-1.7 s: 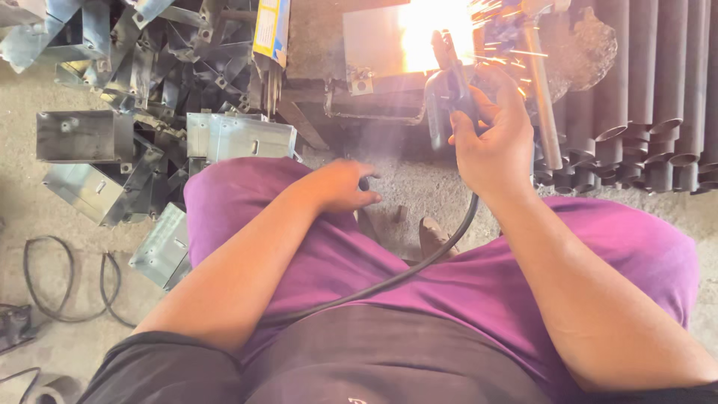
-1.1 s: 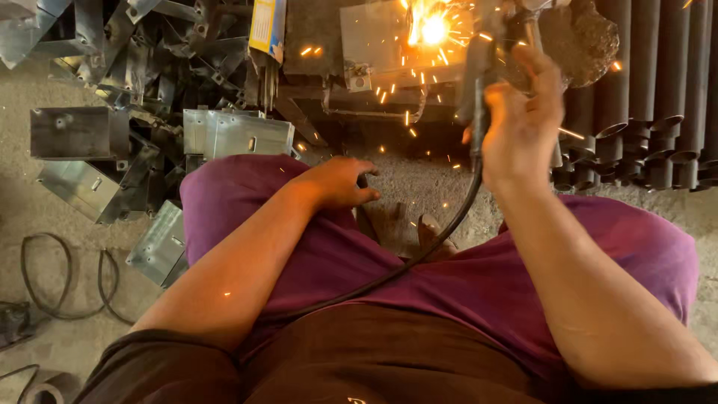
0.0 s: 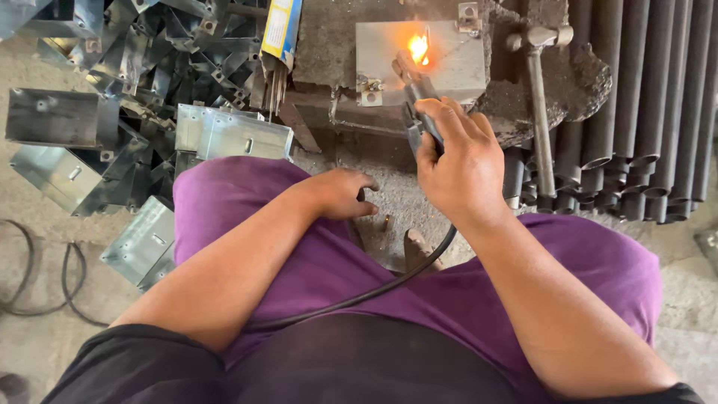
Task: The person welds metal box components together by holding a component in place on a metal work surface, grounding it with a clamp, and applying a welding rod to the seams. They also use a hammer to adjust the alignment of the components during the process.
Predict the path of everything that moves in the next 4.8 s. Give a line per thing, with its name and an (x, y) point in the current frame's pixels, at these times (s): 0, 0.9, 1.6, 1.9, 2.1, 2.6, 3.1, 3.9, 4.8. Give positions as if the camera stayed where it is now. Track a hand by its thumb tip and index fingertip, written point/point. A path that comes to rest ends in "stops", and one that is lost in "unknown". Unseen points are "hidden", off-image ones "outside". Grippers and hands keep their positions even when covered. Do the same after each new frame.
black electrode holder with cable: (421, 101) (401, 111) (404, 113) (411, 112) (476, 74) (664, 150) (705, 339) outside outside
galvanized metal box with tabs: (421, 61) (421, 61) (421, 61) (421, 61) (421, 61) (421, 61) (454, 27) outside hidden
left hand: (375, 213)/(374, 187) (373, 209)/(376, 183) (374, 207)/(375, 183) (378, 205)/(381, 179) (387, 178)/(385, 158) (376, 77)/(389, 94) (398, 34)/(395, 51) (607, 270)/(621, 240) (190, 208)/(175, 203)
right hand: (429, 138)/(424, 101) (427, 137)/(425, 103) (432, 134)/(431, 100) (438, 130)/(440, 97) (506, 86)/(549, 48) (707, 161)/(657, 140) (693, 340)/(681, 329) outside/(714, 372) unknown

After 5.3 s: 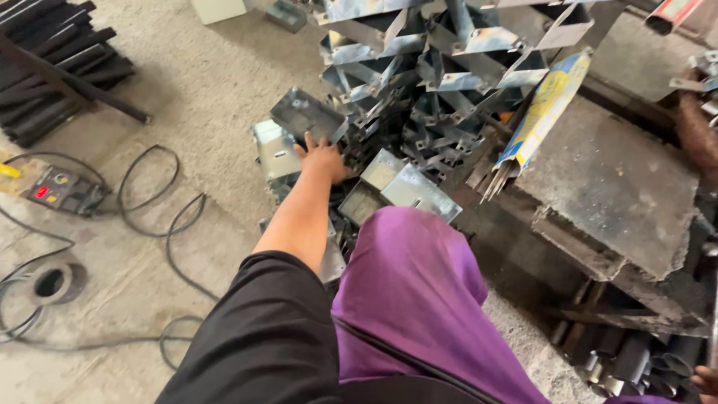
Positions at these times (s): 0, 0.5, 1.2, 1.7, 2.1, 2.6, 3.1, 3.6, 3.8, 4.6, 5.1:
galvanized metal box with slot: (307, 117) (371, 134) (614, 281) (608, 272) (594, 267) (576, 263) stops
steel ring latch: hidden hidden hidden outside outside outside (660, 295) (609, 242) (610, 240) (597, 227) (586, 224)
left hand: (348, 169)/(337, 148) (368, 100)/(373, 79) (691, 260)/(695, 224) outside outside outside (680, 241)/(649, 279) (632, 213)/(625, 211) (630, 210)/(622, 207) (615, 199)/(605, 199) (592, 204)/(601, 194)

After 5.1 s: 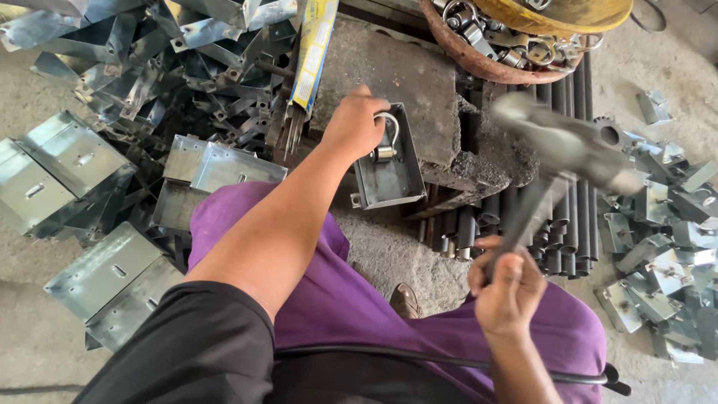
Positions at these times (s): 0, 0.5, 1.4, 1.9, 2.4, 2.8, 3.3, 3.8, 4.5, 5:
black electrode holder with cable: (614, 379) (614, 379) (614, 379) outside (620, 382) (582, 206) (448, 165) (442, 163) stops
galvanized metal box with slot: (387, 159) (417, 122) (400, 125) (394, 145) (384, 136) stops
steel ring latch: (385, 141) (393, 131) (407, 112) (402, 114) (396, 116) (391, 118) (391, 117) (394, 117) (398, 117) hidden
metal-handled hammer: (544, 196) (550, 156) (514, 201) stops
left hand: (382, 123)/(386, 111) (406, 110)/(407, 104) (406, 107)/(405, 101) (400, 117)/(394, 110) (384, 110)/(371, 115) (385, 110)/(385, 103) (385, 110)/(386, 103) (390, 111)/(389, 103) (393, 111)/(392, 107) (391, 114)/(390, 110)
right hand: (509, 257)/(475, 253) (546, 210)/(584, 197) (630, 323)/(659, 318) outside (627, 373)/(598, 366) (583, 216)/(589, 209) (440, 187)/(473, 163) (427, 183)/(463, 158) (418, 181)/(458, 156) (415, 182)/(459, 154)

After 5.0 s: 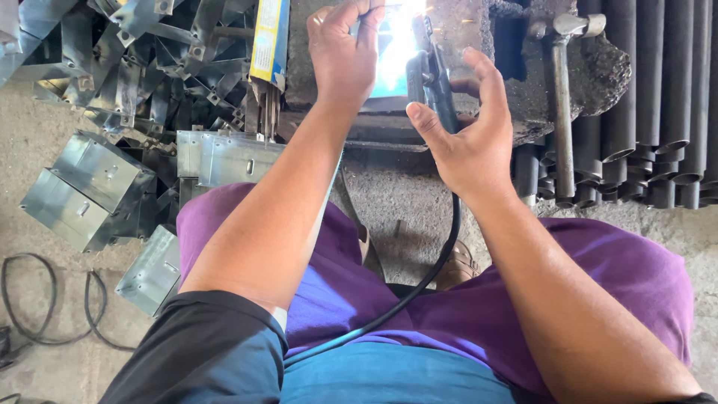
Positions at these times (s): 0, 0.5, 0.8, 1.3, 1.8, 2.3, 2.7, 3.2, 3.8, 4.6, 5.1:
black electrode holder with cable: (429, 76) (431, 78) (429, 80) (444, 65) (531, 66) (611, 77) (646, 74) (629, 80) (555, 82) (478, 93) (479, 101)
galvanized metal box with slot: (388, 47) (388, 47) (388, 47) (388, 47) (388, 47) (380, 9) outside outside (426, 51) stops
steel ring latch: hidden hidden hidden hidden (386, 24) (396, 14) (409, 1) outside (420, 32) stops
left hand: (380, 14)/(378, 10) (381, 15)/(379, 11) (377, 17)/(381, 7) (376, 8)/(373, 13) (394, 71)/(331, 42) (400, 51)/(330, 36) (350, 67)/(440, 77) (403, 11)/(379, 5) (343, 111)/(342, 26) (296, 99)/(280, 97) (288, 99)/(272, 82)
right hand: (406, 108)/(470, 50) (411, 110)/(469, 57) (411, 110)/(468, 62) (430, 91)/(482, 48) (561, 42)/(548, 34) (624, 54)/(616, 35) (647, 54)/(639, 35) (631, 63)/(629, 44) (520, 102)/(565, 61) (450, 133)/(499, 81) (443, 133)/(504, 75)

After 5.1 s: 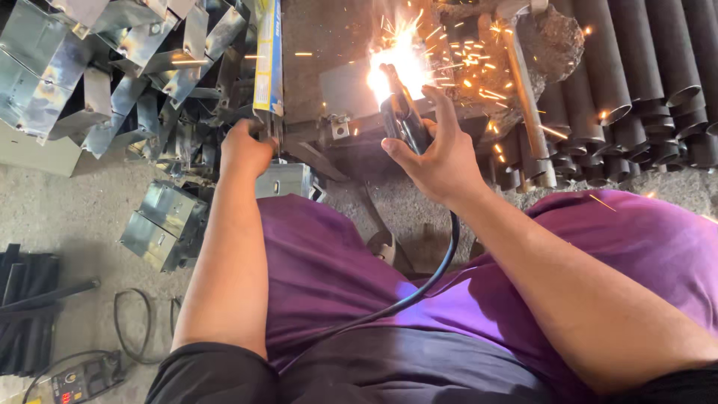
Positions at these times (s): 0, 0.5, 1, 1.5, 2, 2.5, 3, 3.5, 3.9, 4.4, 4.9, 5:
black electrode holder with cable: (402, 112) (406, 113) (440, 105) (489, 96) (526, 114) (480, 159) (483, 158) (502, 192) (456, 323) (318, 299) (322, 260) (345, 258)
long welding rod: hidden (287, 129) (240, 173) (147, 260) (310, 249) (346, 214) (368, 204) (339, 178) (306, 155) (272, 186) (273, 161) (283, 153)
left hand: (275, 141)/(261, 130) (293, 169)/(301, 159) (310, 216)/(317, 205) outside/(25, 189) (309, 217)/(320, 185) (328, 249)/(335, 217) (322, 247)/(339, 218) (274, 208)/(265, 199) (216, 121)/(198, 135) (416, 219)/(424, 196) (408, 221)/(411, 194) (410, 220)/(412, 189)
right hand: (384, 145)/(430, 84) (384, 143)/(431, 80) (401, 127)/(443, 68) (471, 163)/(517, 33) (516, 144)/(594, 67) (461, 194)/(517, 110) (469, 191)/(522, 106) (501, 229)/(503, 136) (445, 382)/(413, 254) (313, 337)/(318, 262) (307, 301)/(322, 227) (314, 296)/(341, 222)

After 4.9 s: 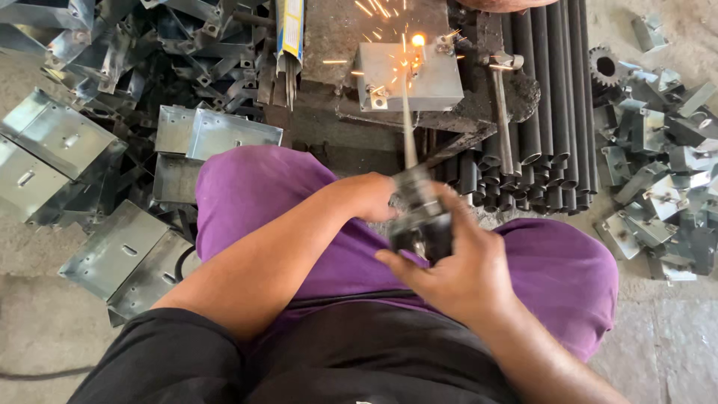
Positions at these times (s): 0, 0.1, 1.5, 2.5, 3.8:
black electrode holder with cable: (421, 215) (453, 214) (416, 223) (418, 224) (426, 221)
long welding rod: (407, 118) (425, 114) (400, 128) (397, 128) (402, 125)
right hand: (385, 255)/(431, 186) (401, 249)/(452, 185) (394, 258)/(418, 191) (394, 258)/(420, 191) (398, 255)/(426, 190)

